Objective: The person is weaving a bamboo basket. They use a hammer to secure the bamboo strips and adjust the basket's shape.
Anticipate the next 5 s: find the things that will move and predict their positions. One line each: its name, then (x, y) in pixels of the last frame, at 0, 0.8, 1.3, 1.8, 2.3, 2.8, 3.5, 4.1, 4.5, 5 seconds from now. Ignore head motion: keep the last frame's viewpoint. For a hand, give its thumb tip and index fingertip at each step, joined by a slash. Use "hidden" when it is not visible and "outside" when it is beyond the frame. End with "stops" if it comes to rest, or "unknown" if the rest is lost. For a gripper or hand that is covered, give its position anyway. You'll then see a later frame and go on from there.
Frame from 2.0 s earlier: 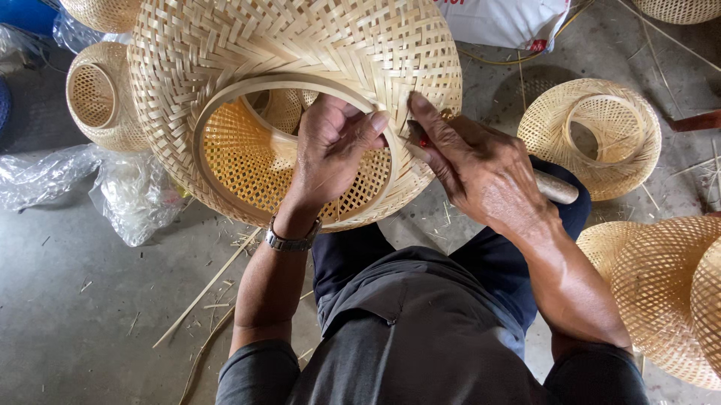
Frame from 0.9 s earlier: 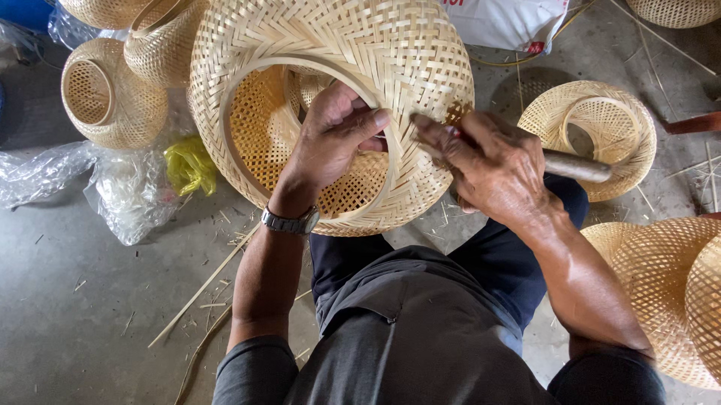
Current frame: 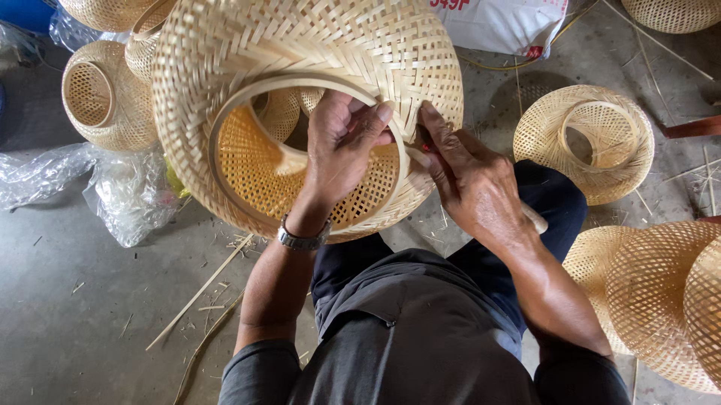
large woven bamboo basket: (306, 107) (313, 114) (313, 117) (308, 93) (331, 99) (348, 104) (341, 78) (327, 82) (321, 80) (328, 75)
wooden-handled knife with red band: (475, 178) hidden hidden (506, 132) (503, 130) (506, 155) (484, 181) (479, 184) (447, 210) (440, 216)
left hand: (387, 106)/(381, 99) (391, 112)/(386, 106) (367, 107)/(372, 101) (374, 130)/(370, 124) (392, 157)/(387, 147) (255, 99)/(288, 81) (293, 20)/(303, 13) (305, 36)/(310, 52) (297, 48)/(307, 63) (297, 58)/(304, 72)
right hand: (424, 159)/(429, 105) (417, 140)/(429, 95) (460, 113)/(470, 80) (463, 106)/(488, 75) (448, 132)/(464, 46) (461, 145)/(479, 80) (461, 146)/(458, 128) (439, 184)/(442, 138) (421, 196)/(443, 121) (418, 203)/(447, 123)

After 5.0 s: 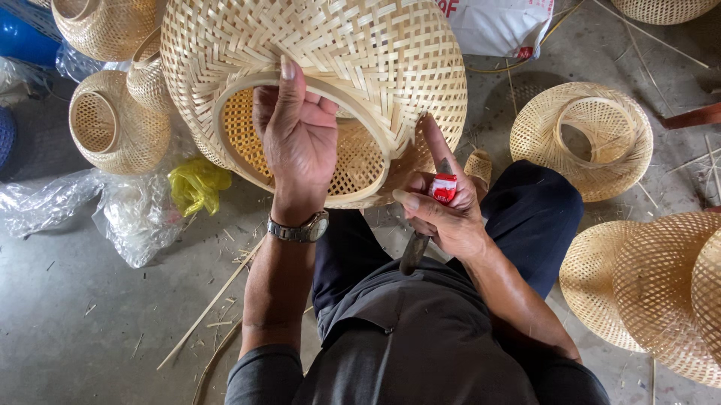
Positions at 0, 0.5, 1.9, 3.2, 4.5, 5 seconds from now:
large woven bamboo basket: (313, 84) (315, 84) (302, 95) (309, 107) (293, 112) (295, 114)
wooden-handled knife with red band: (431, 214) (428, 215) (468, 157) (472, 180) (485, 174) (490, 175)
left hand: (283, 70)/(291, 82) (282, 77)/(291, 80) (279, 75)/(284, 71) (292, 66)/(301, 68) (314, 64)/(315, 49) (310, 65)/(315, 52)
right hand: (409, 202)/(433, 123) (403, 204)/(422, 129) (416, 149)/(452, 91) (419, 185)/(395, 157) (411, 169)/(412, 113) (428, 172)/(401, 147)

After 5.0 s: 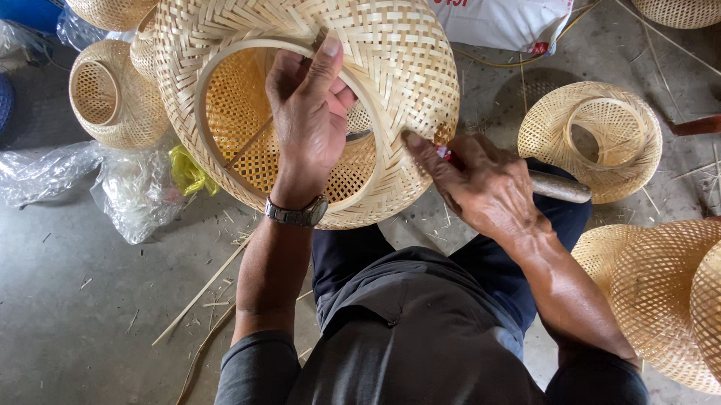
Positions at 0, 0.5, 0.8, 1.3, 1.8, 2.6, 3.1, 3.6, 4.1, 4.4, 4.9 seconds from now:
large woven bamboo basket: (306, 99) (308, 98) (309, 96) (308, 95) (304, 96) (298, 98) (296, 102) (292, 89) (285, 86) (289, 90) (295, 90)
wooden-handled knife with red band: (505, 172) (503, 172) (502, 172) (507, 174) (506, 174) (444, 170) (462, 189) (467, 182) (473, 174) (470, 168) (479, 120)
left hand: (325, 47)/(331, 33) (327, 45)/(331, 35) (331, 44)/(333, 31) (332, 47)/(333, 32) (327, 41)/(329, 30) (326, 53)/(322, 62) (329, 60)/(324, 64) (333, 74)/(333, 60) (353, 80)/(355, 71) (355, 77)/(361, 83) (370, 120)/(366, 128)
right hand: (439, 166)/(414, 139) (436, 162)/(430, 116) (417, 170)/(421, 111) (427, 166)/(399, 134) (471, 139)/(468, 108) (419, 159)/(441, 106) (419, 154)/(423, 117) (450, 141)/(459, 103) (405, 151)/(413, 97) (408, 150)/(407, 114) (425, 126)/(461, 52)

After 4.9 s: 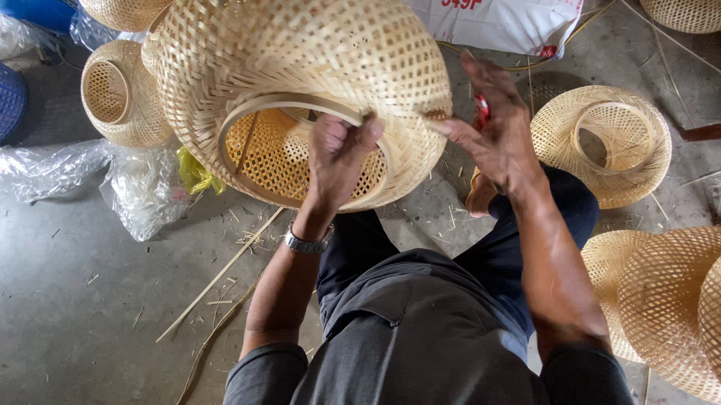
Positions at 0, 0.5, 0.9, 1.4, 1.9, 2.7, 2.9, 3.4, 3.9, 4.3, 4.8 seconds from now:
large woven bamboo basket: (304, 96) (322, 95) (324, 95) (309, 90) (313, 93) (323, 98) (323, 98) (324, 99) (324, 97) (331, 102) (328, 101)
wooden-handled knife with red band: (487, 126) (492, 138) (493, 163) (505, 168) (538, 168) (523, 166) (526, 167) (532, 169) (525, 167) (529, 166) (532, 173)
left hand: (379, 126)/(374, 133) (236, 121)/(271, 93) (314, 76)/(322, 56) (324, 47)/(342, 36) (342, 52)/(352, 29) (351, 61)/(364, 42) (346, 61)/(361, 46) (345, 63)/(360, 49) (356, 68)/(366, 47) (350, 67)/(362, 56) (348, 69)/(362, 52)
right hand: (433, 132)/(469, 59) (441, 136)/(457, 62) (448, 141)/(465, 92) (490, 166)/(492, 122) (451, 172)/(462, 101) (453, 148)/(437, 135) (526, 99)/(498, 80) (468, 155)/(471, 99) (449, 156)/(444, 103) (468, 132)/(456, 107) (451, 164)/(458, 102)

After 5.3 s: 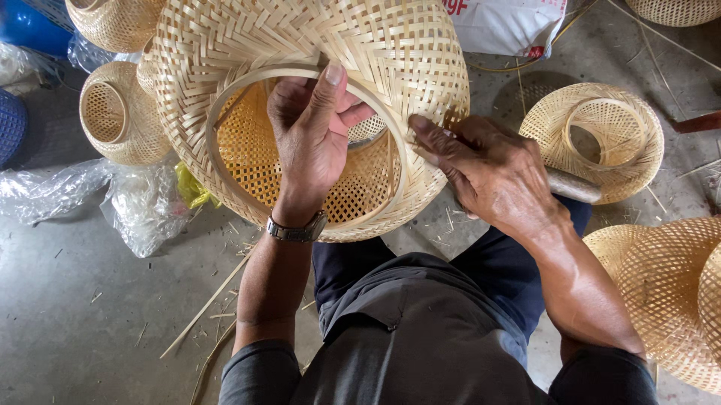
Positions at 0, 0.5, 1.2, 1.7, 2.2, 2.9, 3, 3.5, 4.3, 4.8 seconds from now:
large woven bamboo basket: (311, 107) (318, 102) (297, 96) (300, 103) (308, 101) (330, 112) (325, 106) (334, 112) stops
wooden-handled knife with red band: (513, 166) (506, 157) (490, 146) (505, 154) (511, 149) (514, 155) (508, 163) (496, 181) (498, 172) (481, 172)
left hand: (328, 74)/(340, 66) (326, 75)/(340, 63) (296, 80)/(303, 61) (318, 85)/(328, 65) (323, 79)/(337, 63) (326, 82)/(337, 75) (364, 112)/(357, 98) (396, 144)/(384, 116) (376, 129)/(372, 121) (392, 125)/(368, 91)
right hand: (440, 156)/(417, 134) (431, 140)/(430, 106) (469, 134)/(489, 88) (430, 164)/(425, 100) (442, 159)/(413, 129) (432, 154)/(418, 122) (426, 160)/(416, 128) (420, 174)/(407, 134) (475, 129)/(472, 119) (458, 126)/(457, 112)

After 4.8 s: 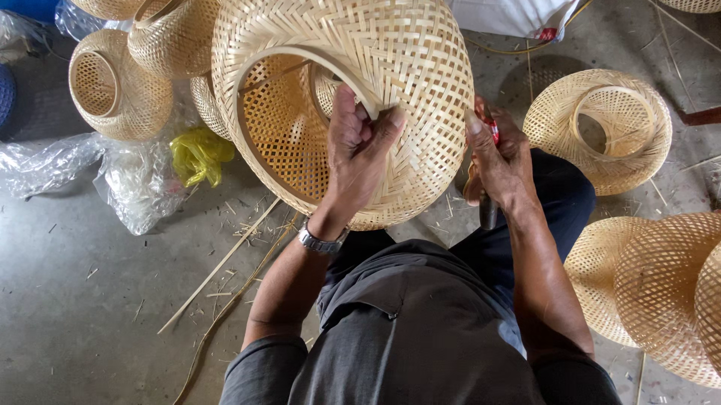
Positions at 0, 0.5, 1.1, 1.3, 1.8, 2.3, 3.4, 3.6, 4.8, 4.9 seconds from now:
large woven bamboo basket: (342, 104) (331, 100) (311, 72) (311, 69) (293, 68) (311, 77) (304, 84) (304, 83) (294, 62) (300, 64)
wooden-handled knife with red band: (490, 166) (479, 145) (476, 192) (476, 190) (498, 197) (486, 189) (481, 180) (481, 179) (482, 134) (476, 134)
left hand: (402, 115)/(377, 78) (397, 138)/(355, 77) (372, 147)/(330, 82) (382, 151)/(343, 92) (385, 151)/(347, 94) (388, 155)/(353, 96) (395, 161)/(360, 98) (395, 160)/(366, 100) (387, 165)/(379, 110) (386, 173)/(381, 116)
right hand: (470, 117)/(468, 102) (483, 124)/(472, 101) (451, 181)/(456, 163) (446, 173)/(452, 159) (449, 162)/(453, 148) (439, 166)/(452, 142) (441, 166)/(441, 147) (439, 164)/(441, 148) (454, 118)/(475, 42) (440, 127)/(463, 46)

